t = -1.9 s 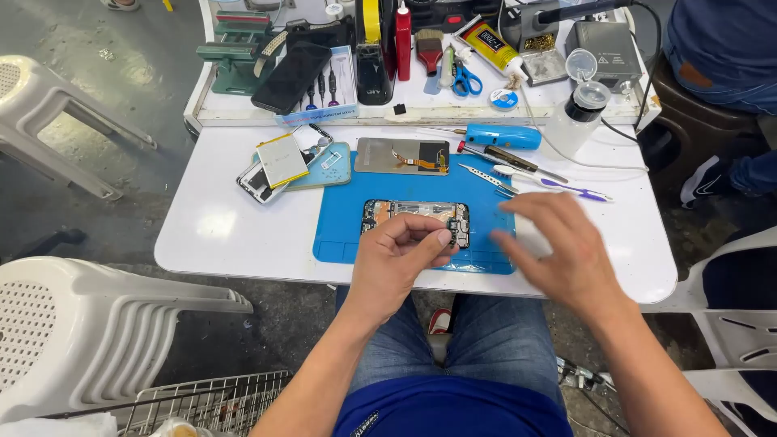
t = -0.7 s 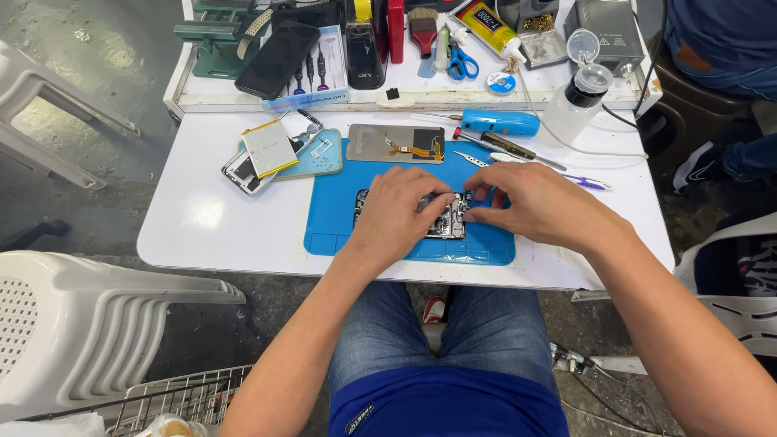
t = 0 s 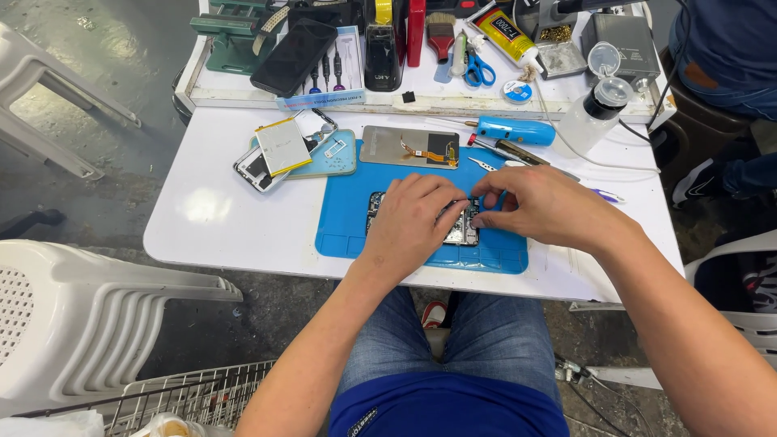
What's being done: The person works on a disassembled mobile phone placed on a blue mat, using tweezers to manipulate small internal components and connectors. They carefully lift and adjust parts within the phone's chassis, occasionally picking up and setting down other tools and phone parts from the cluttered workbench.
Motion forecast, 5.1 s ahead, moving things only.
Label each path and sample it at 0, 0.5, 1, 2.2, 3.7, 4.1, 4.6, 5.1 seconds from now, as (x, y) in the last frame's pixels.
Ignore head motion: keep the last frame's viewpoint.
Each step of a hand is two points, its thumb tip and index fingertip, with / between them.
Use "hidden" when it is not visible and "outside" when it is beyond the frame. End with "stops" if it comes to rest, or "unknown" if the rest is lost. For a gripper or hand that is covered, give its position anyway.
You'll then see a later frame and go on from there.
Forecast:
small black circuit board: (476, 210) (484, 213) (504, 222) (473, 219) stops
left hand: (464, 205)/(464, 197) (476, 210)/(473, 196) (485, 216)/(492, 218) (456, 228)/(454, 221) (470, 247)/(469, 233) (471, 246)/(469, 231) (466, 243)/(462, 221) (466, 243)/(462, 219)
right hand: (479, 222)/(478, 201) (490, 231)/(486, 200) (514, 241)/(510, 228) (483, 228)/(475, 207) (472, 206)/(468, 197) (492, 214)/(476, 210) (507, 217)/(491, 202) (524, 208)/(518, 197)

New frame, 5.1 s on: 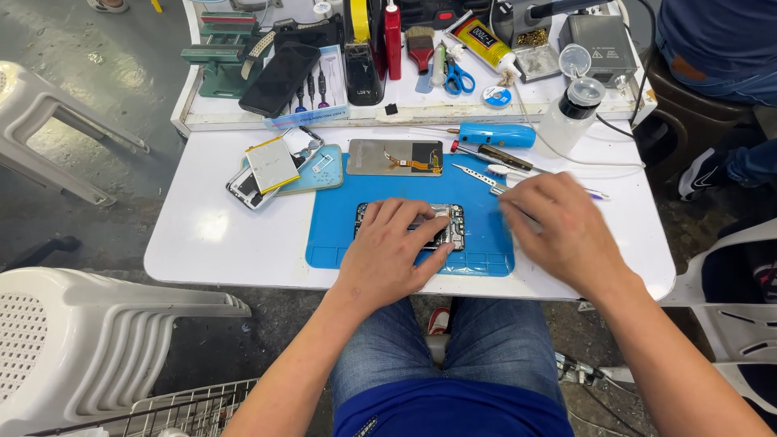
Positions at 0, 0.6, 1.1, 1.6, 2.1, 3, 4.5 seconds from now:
metal tweezers: (498, 192) hidden hidden (520, 207) (509, 203) (483, 224) (480, 223)
left hand: (449, 246)/(445, 223) (447, 246)/(443, 225) (447, 247)/(442, 216) (435, 223)/(436, 206) (440, 216)/(444, 198) (451, 215)/(451, 203) (456, 216)/(448, 203)
right hand: (504, 209)/(498, 199) (460, 221)/(459, 215) (457, 225)/(455, 220) (535, 198)/(533, 191) (514, 209)/(506, 195) (489, 227)/(483, 220) (489, 227)/(484, 223)

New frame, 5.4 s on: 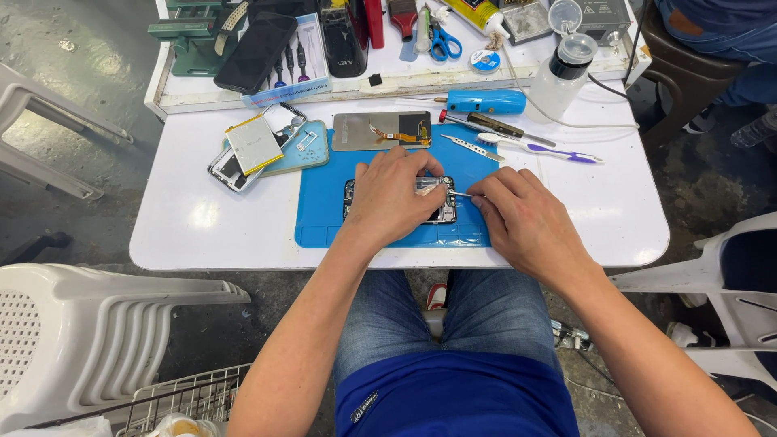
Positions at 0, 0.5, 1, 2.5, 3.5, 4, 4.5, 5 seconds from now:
metal tweezers: (469, 195) (469, 196) (471, 193) (470, 193) (474, 195) (484, 196) (494, 180) (503, 165)
left hand: (445, 188)/(437, 177) (445, 188)/(437, 176) (442, 190)/(438, 169) (436, 220)/(431, 190) (433, 220)/(435, 194) (432, 221)/(427, 189) (431, 220)/(423, 189) (439, 223)/(426, 167)
right hand: (478, 197)/(473, 196) (479, 197)/(474, 197) (481, 196)/(474, 196) (479, 196)/(473, 197) (467, 189)/(449, 181) (471, 194)/(454, 188) (474, 191)/(455, 185) (505, 170)/(503, 162)

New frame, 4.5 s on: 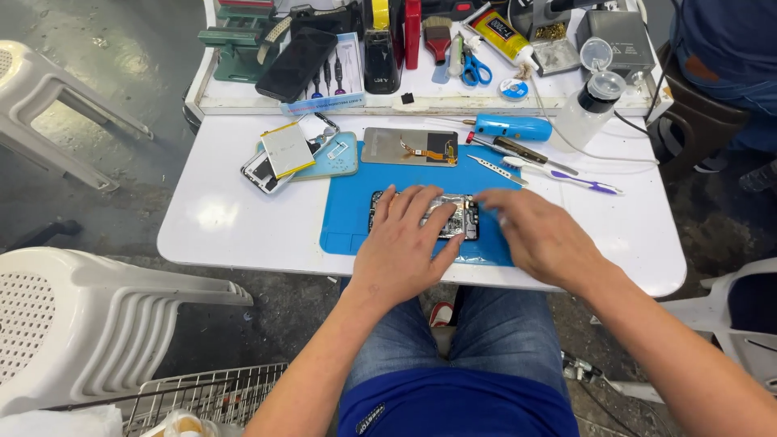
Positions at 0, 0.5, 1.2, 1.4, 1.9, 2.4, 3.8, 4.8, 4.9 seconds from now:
open phone chassis: (424, 216) (435, 215) (475, 223) (472, 223) (467, 226) (470, 225) (463, 231) stops
metal tweezers: (521, 205) (530, 192) (567, 212) stops
left hand: (459, 239)/(452, 208) (465, 242)/(456, 187) (497, 243)/(484, 188) (499, 245)/(485, 191) (491, 248)/(483, 191) (490, 248)/(483, 191) (490, 256)/(481, 197) (485, 255)/(474, 200) (483, 255)/(475, 198)
right hand: (502, 214)/(484, 207) (532, 197)/(530, 189) (521, 198)/(506, 179) (518, 200)/(511, 170) (517, 198)/(504, 180) (518, 197)/(504, 183) (517, 210)/(508, 197) (513, 209)/(502, 193) (514, 208)/(500, 194)

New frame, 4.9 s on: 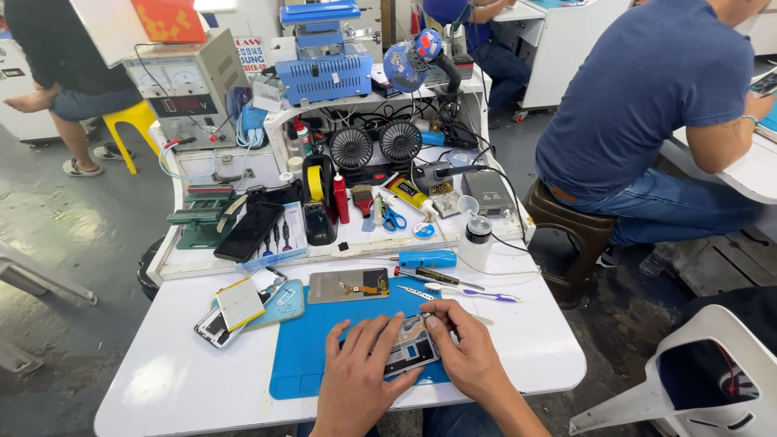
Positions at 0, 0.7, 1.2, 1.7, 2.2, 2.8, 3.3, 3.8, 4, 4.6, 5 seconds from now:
open phone chassis: (401, 346) (395, 345) (398, 344) (399, 346) (398, 347) (399, 346) (395, 347) (397, 348) (396, 348) (381, 340) (381, 332)
left hand: (419, 367)/(401, 316) (420, 368)/(399, 317) (419, 369)/(397, 317) (421, 368)/(400, 318) (421, 370)/(405, 318) (417, 366)/(402, 316) (417, 369)/(400, 316) (415, 370)/(399, 320) (414, 369)/(398, 319) (398, 366)/(388, 312) (396, 363)/(384, 306)
right hand: (433, 320)/(421, 310) (434, 319)/(428, 304) (434, 320)/(430, 296) (434, 323)/(429, 305) (434, 323)/(435, 306) (434, 322)/(437, 297) (434, 322)/(436, 301) (434, 326)/(438, 305) (433, 323)/(433, 308) (476, 323)/(471, 315) (467, 326)/(461, 318)

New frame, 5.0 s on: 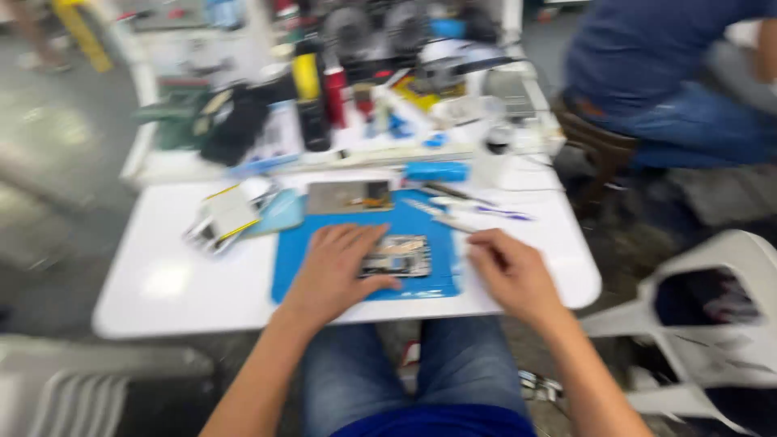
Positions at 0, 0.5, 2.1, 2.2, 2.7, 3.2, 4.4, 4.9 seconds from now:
open phone chassis: (382, 256) (365, 269) hidden (189, 370) (386, 242) (388, 273) stops
white phone battery with yellow edges: (229, 211) (229, 211) (229, 211) (229, 211) (229, 211) (229, 211) (229, 211) (217, 224)
left hand: (398, 287)/(387, 228) (354, 291)/(350, 243) unknown
right hand: (475, 253)/(470, 245) (457, 272)/(452, 270) (161, 403)/(142, 397) (204, 358)/(189, 349) (401, 265)/(400, 260) (462, 258)/(457, 259) (445, 274)/(438, 271) (447, 274)/(438, 270)

